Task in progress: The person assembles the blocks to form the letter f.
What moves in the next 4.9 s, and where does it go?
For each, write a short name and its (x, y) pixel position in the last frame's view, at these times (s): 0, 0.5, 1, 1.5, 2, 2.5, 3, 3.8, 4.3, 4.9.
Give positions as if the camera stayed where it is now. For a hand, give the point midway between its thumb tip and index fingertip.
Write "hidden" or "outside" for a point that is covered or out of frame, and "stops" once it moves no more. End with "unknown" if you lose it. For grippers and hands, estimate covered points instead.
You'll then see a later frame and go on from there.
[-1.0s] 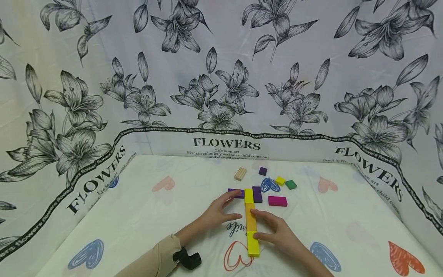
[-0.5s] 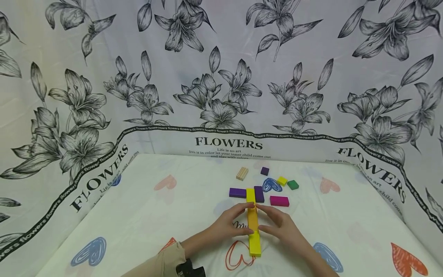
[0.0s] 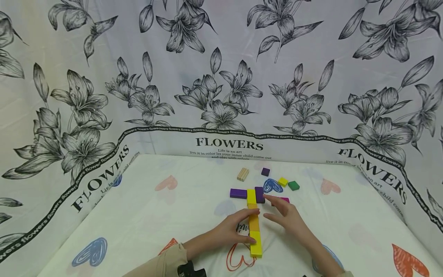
purple rectangular block: (260, 195) (260, 195) (260, 195) (260, 194) (260, 194) (267, 190) (274, 185) (279, 185) stops
right hand: (259, 205) (259, 195) (257, 193) (256, 194) (257, 193) (264, 188) (270, 184) (278, 184) (281, 185) (282, 193)

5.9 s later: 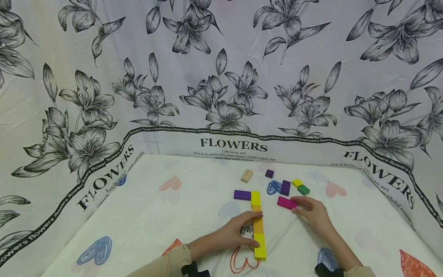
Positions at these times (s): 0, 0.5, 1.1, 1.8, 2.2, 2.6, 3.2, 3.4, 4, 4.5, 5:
magenta rectangular block: (287, 203) (286, 202) (275, 197) (270, 196) stops
right hand: (288, 204) (287, 201) (277, 196) (271, 194) (270, 194) (269, 195) (269, 195) (269, 195) (268, 196) (268, 192) (278, 185)

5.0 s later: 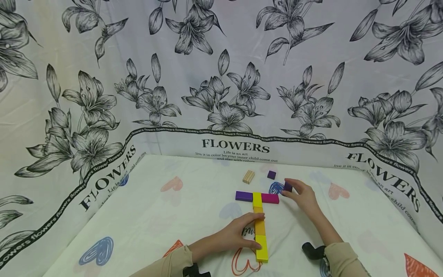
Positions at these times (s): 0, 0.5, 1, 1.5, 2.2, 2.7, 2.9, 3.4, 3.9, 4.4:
purple rectangular block: (288, 188) (288, 188) (288, 188) (288, 188) (286, 187) (279, 182) (275, 181) (266, 180) (260, 181) (257, 183)
right hand: (281, 186) (283, 187) (286, 189) (287, 189) (285, 187) (278, 182) (274, 181) (265, 178) (259, 180) (255, 182)

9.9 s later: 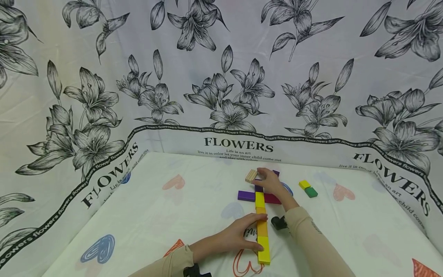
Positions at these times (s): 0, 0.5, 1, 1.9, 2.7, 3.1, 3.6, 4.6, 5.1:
plain wooden block: (251, 175) (251, 176) (251, 175) (253, 173) (259, 171) stops
right hand: (251, 176) (249, 175) (249, 176) (251, 172) (257, 171) (259, 170) stops

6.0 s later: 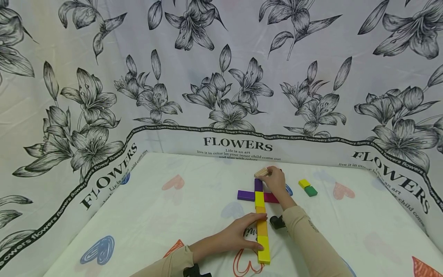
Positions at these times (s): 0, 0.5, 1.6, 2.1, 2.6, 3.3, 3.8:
right hand: (259, 173) (263, 172) (265, 170) (267, 170) (274, 171) stops

